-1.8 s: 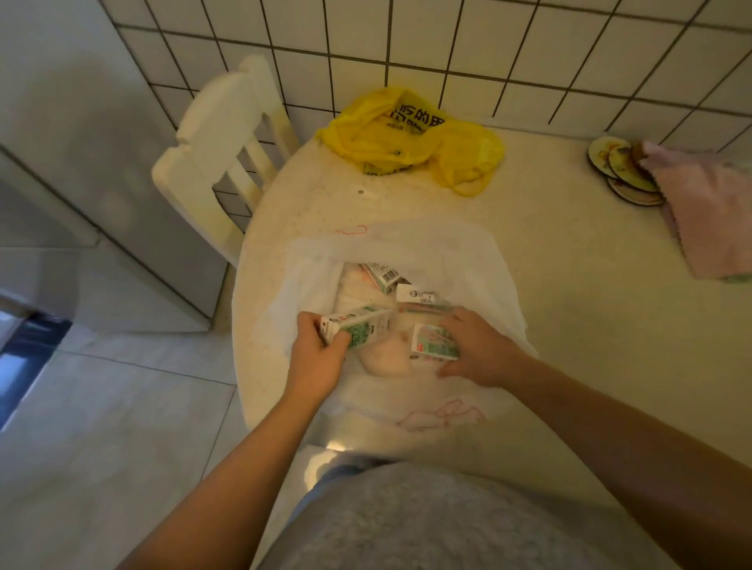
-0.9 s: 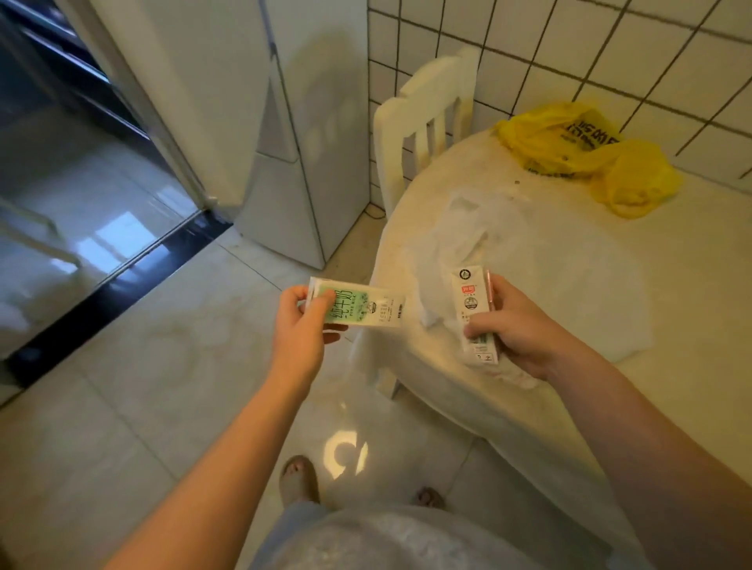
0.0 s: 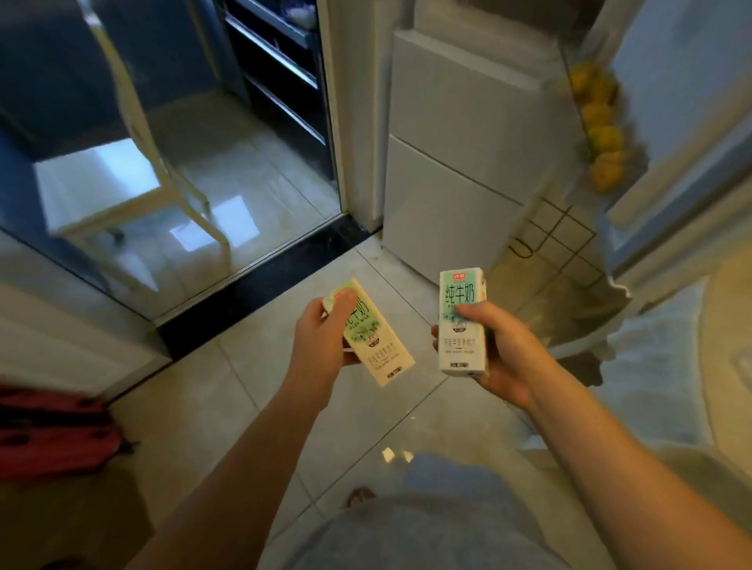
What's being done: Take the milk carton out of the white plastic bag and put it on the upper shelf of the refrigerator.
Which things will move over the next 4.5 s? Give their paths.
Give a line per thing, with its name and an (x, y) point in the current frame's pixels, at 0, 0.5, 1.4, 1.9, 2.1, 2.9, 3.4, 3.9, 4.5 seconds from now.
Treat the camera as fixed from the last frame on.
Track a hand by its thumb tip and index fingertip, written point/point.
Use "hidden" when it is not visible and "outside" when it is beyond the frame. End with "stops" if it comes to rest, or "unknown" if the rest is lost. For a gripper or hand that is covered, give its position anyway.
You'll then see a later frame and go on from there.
green and white milk carton: (369, 333) (323, 161) outside outside outside outside outside outside hidden
green and white milk carton: (462, 321) (380, 148) outside outside outside outside outside outside outside
left hand: (348, 298)/(353, 307) (319, 122)/(330, 148) outside outside outside outside outside outside outside
right hand: (456, 312)/(447, 304) (378, 132)/(369, 141) outside outside outside outside outside outside outside

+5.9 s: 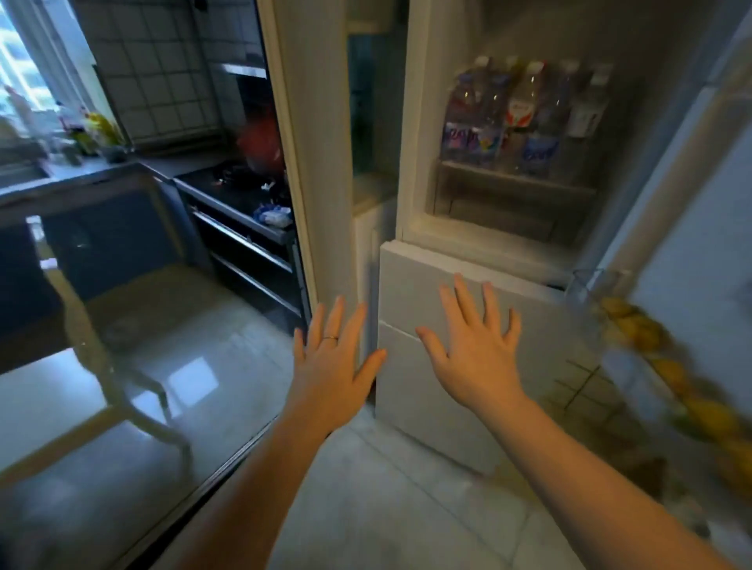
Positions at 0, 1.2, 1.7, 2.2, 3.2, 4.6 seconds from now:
left hand: (383, 347)/(359, 299) outside outside outside outside outside
right hand: (421, 324)/(444, 281) outside unknown

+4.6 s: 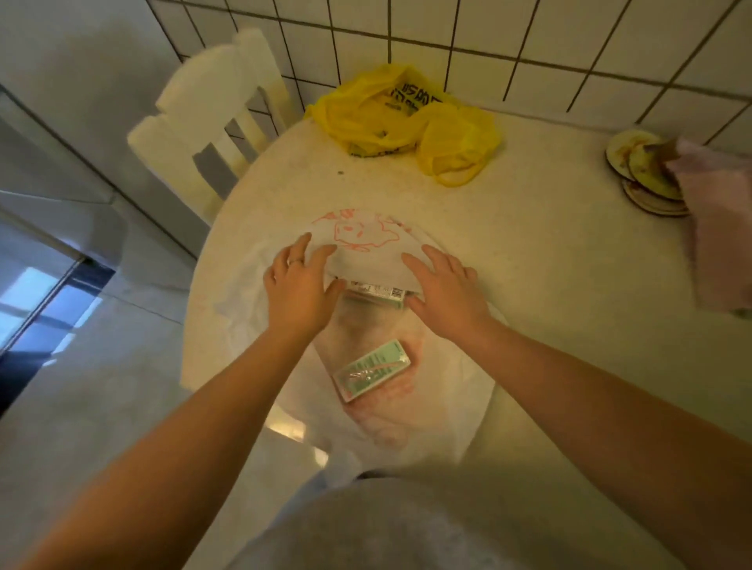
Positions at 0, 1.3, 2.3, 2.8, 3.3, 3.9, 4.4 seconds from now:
white plastic bag: (367, 341) (331, 262) (339, 300) stops
green and white milk carton: hidden (322, 237) (310, 246) (289, 232) (187, 217) outside outside
green and white milk carton: hidden (342, 208) (353, 231) (338, 225) (308, 213) outside outside
left hand: (341, 281)/(330, 247) (319, 205)/(336, 191) (301, 251)/(304, 233) (294, 246)/(289, 226) (222, 194)/(223, 171) outside outside
right hand: (407, 297)/(407, 254) (351, 214)/(345, 193) (360, 244)/(346, 230) (364, 226)/(344, 208) (326, 189)/(347, 171) (25, 499)/(20, 508) outside

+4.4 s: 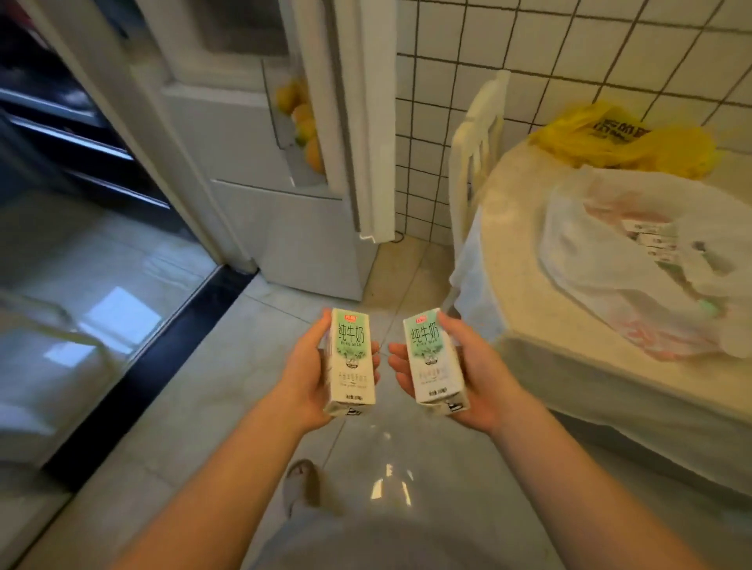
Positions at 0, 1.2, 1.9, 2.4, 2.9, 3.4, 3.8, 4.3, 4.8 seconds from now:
green and white milk carton: (350, 361) outside outside outside outside outside outside outside outside
green and white milk carton: (434, 361) outside outside outside outside outside outside outside outside
left hand: (335, 310)/(374, 337) outside outside outside outside outside outside outside outside
right hand: (436, 318)/(404, 340) outside outside outside outside outside outside outside outside

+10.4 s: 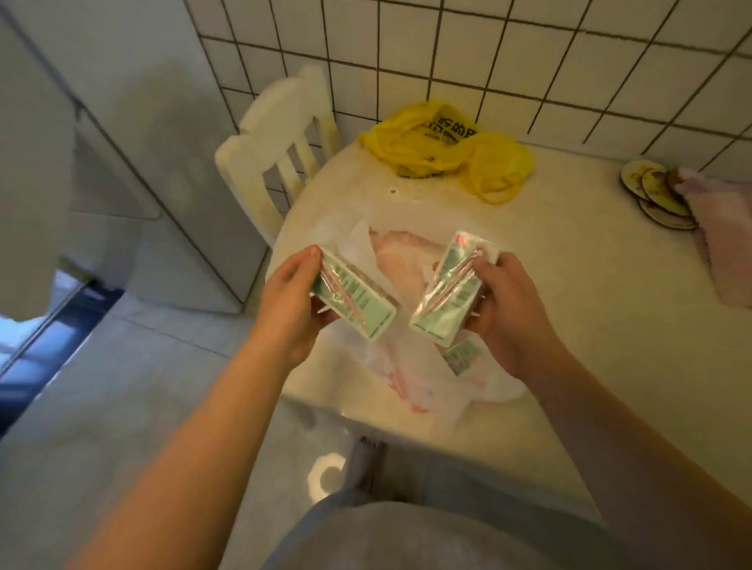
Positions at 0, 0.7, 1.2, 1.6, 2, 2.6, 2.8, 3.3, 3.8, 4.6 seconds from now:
green and white milk carton: (354, 294) (32, 510) outside outside outside outside outside outside outside outside
green and white milk carton: (452, 288) (173, 449) outside outside outside outside outside outside outside outside
left hand: (318, 250)/(333, 260) (1, 454)/(96, 440) outside outside outside outside outside outside outside outside
right hand: (471, 259)/(466, 264) (135, 396)/(127, 423) outside outside outside outside outside outside outside outside

